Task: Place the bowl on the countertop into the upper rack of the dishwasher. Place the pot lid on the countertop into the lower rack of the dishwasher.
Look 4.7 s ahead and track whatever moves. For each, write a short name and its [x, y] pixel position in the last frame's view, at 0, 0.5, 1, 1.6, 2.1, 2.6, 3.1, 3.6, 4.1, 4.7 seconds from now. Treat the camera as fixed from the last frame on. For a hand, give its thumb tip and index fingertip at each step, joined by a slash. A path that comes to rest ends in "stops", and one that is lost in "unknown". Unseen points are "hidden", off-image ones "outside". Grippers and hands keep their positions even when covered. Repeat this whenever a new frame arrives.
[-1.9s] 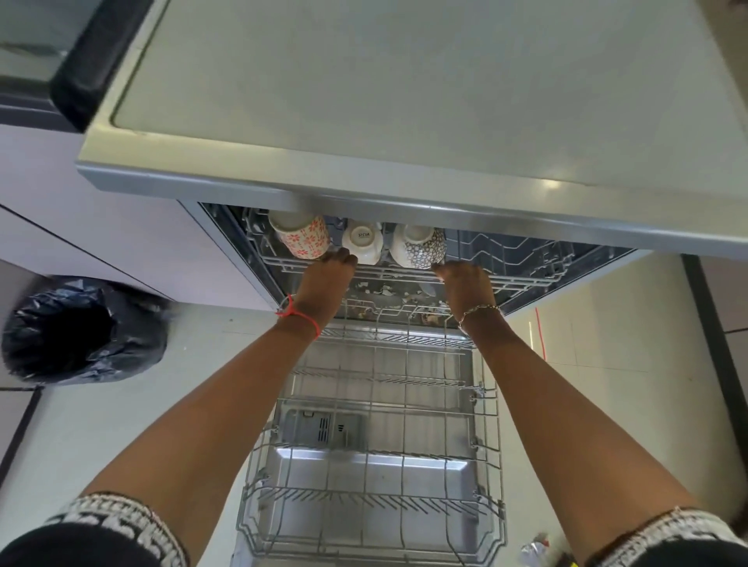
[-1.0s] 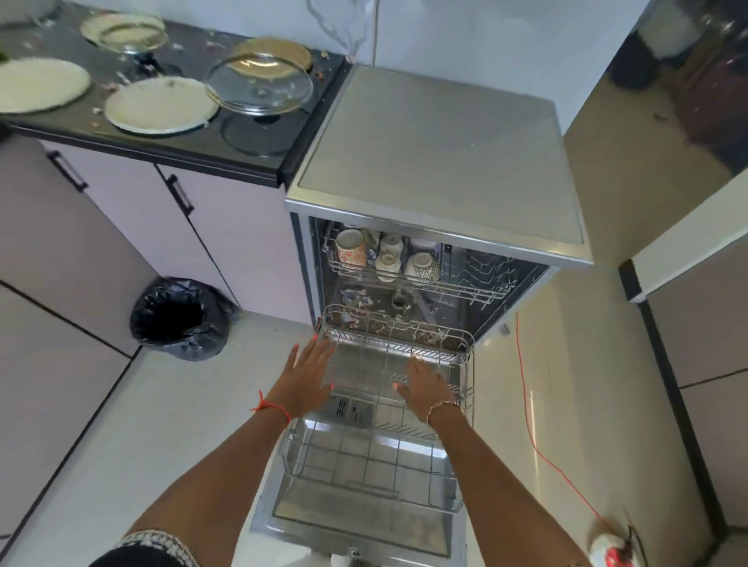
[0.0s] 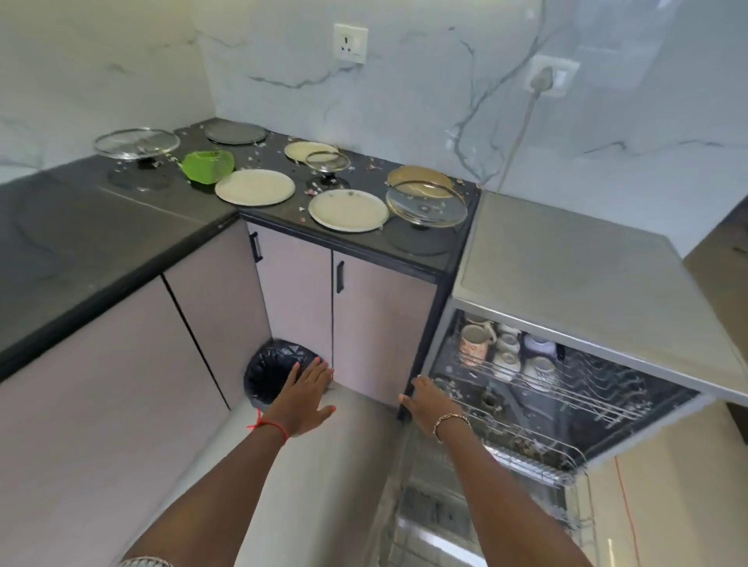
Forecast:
large glass pot lid: [427, 205] [427, 205] [427, 205] [424, 202] [422, 202] [429, 210] [424, 298] [424, 415] [537, 520] outside
left hand: [340, 399]/[330, 360] [279, 308]/[275, 278] [317, 237]/[311, 216] [314, 218]/[301, 205] [314, 224]/[300, 205] [308, 239]/[297, 217] [289, 336]/[282, 304] [306, 426]/[305, 379] [439, 533]/[417, 469] outside
right hand: [401, 395]/[414, 383] [359, 295]/[372, 293] [427, 208]/[442, 220] [428, 221]/[430, 216] [427, 221]/[429, 215] [435, 231]/[439, 226] [436, 327]/[440, 319] [436, 452]/[442, 446] [566, 565]/[569, 554] outside

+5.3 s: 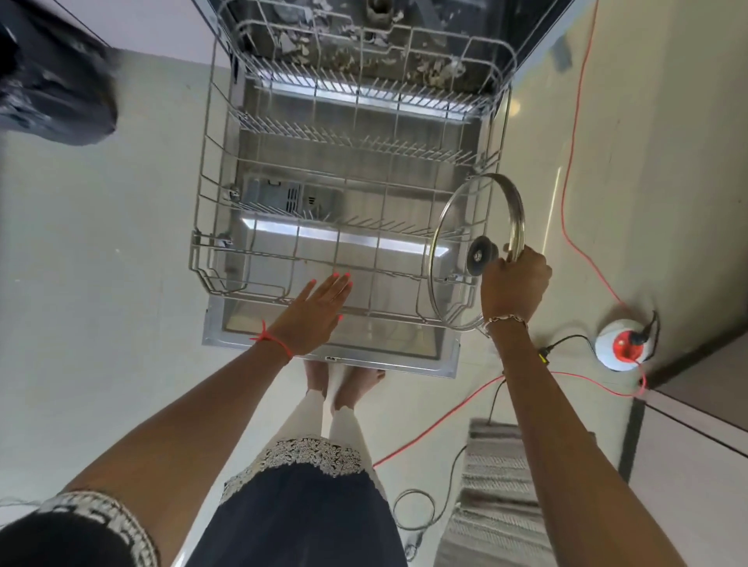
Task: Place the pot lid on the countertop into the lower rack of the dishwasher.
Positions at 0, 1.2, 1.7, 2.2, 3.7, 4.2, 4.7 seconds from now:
large glass pot lid: [477, 253] [434, 255] [435, 245] [435, 245] hidden hidden hidden
left hand: [339, 312]/[349, 278] [318, 313]/[323, 270] [193, 319]/[174, 234] outside unknown
right hand: [505, 255]/[510, 253] [429, 259]/[474, 235] [316, 297]/[345, 249] outside unknown

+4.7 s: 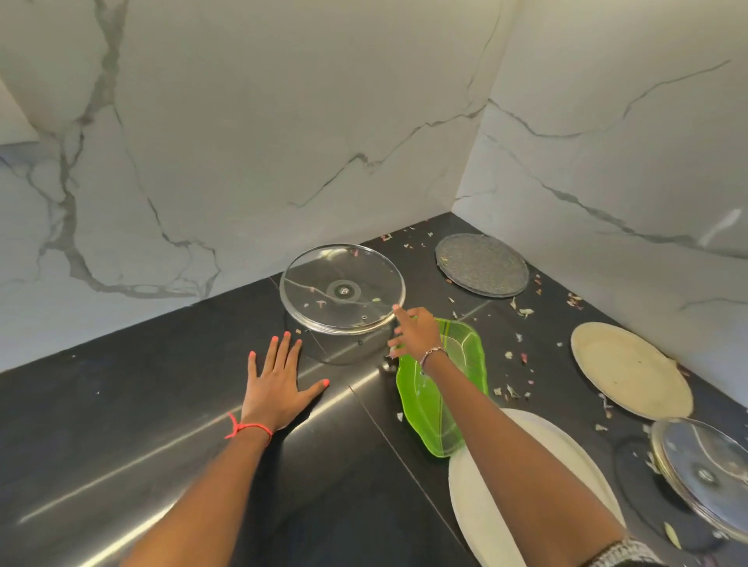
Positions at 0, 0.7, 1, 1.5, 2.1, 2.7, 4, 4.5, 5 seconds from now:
large glass pot lid: [342, 289] [345, 294] [363, 309] [490, 394] outside hidden hidden hidden hidden
left hand: [327, 377]/[296, 333] [328, 376]/[294, 331] [330, 378]/[295, 333] [371, 433]/[338, 378] outside unknown
right hand: [391, 307]/[402, 315] [364, 314]/[370, 301] [399, 325]/[398, 322] [522, 432]/[532, 421] outside unknown

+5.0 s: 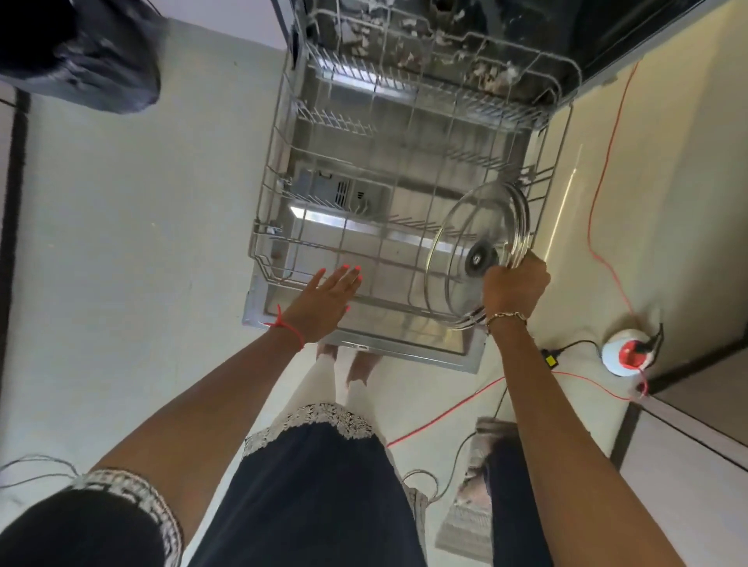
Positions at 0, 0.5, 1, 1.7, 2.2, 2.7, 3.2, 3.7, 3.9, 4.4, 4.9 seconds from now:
large glass pot lid: [475, 256] [462, 257] [452, 243] [439, 246] stops
left hand: [347, 299]/[359, 268] [331, 310]/[367, 281] [334, 309]/[366, 279] [358, 305]/[369, 276] [318, 270]/[315, 227] [87, 215]/[91, 205] outside unknown
right hand: [509, 267]/[512, 256] [479, 242]/[493, 251] [469, 237]/[477, 233] [431, 253]/[462, 239] [414, 250]/[436, 209] [232, 128]/[273, 86] outside unknown

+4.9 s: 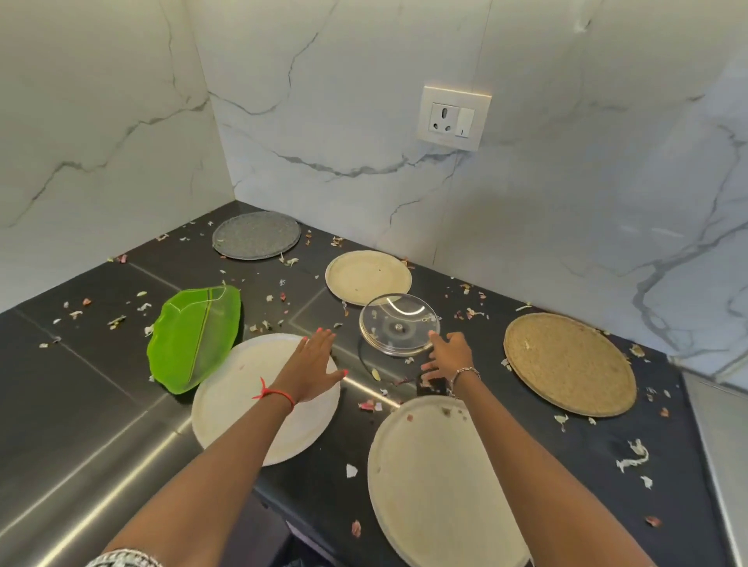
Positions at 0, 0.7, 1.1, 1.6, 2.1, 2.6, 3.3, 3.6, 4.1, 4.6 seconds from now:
small glass pot lid: [399, 324] [399, 327] [428, 350] [469, 418] outside outside hidden hidden hidden hidden
left hand: [345, 365]/[332, 327] [351, 353]/[336, 315] [365, 374]/[347, 334] [382, 465]/[358, 398] outside/[356, 552] outside unknown
right hand: [428, 333]/[443, 336] [412, 340]/[417, 332] [441, 364]/[446, 356] [480, 432]/[487, 420] outside outside unknown

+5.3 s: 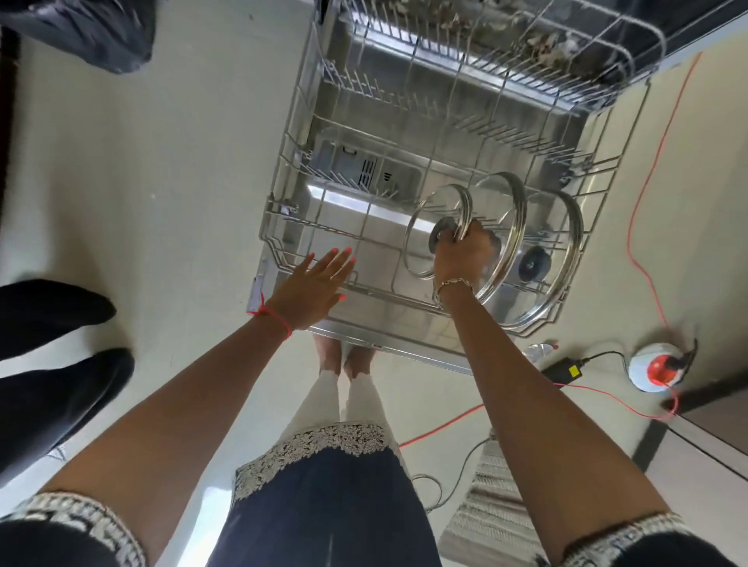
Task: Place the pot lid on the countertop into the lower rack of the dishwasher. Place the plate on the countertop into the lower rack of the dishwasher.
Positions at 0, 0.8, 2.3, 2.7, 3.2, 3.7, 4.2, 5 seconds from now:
small glass pot lid: [438, 231] [412, 225] hidden hidden hidden hidden hidden hidden
right hand: [455, 217]/[459, 230] [409, 223]/[435, 212] unknown

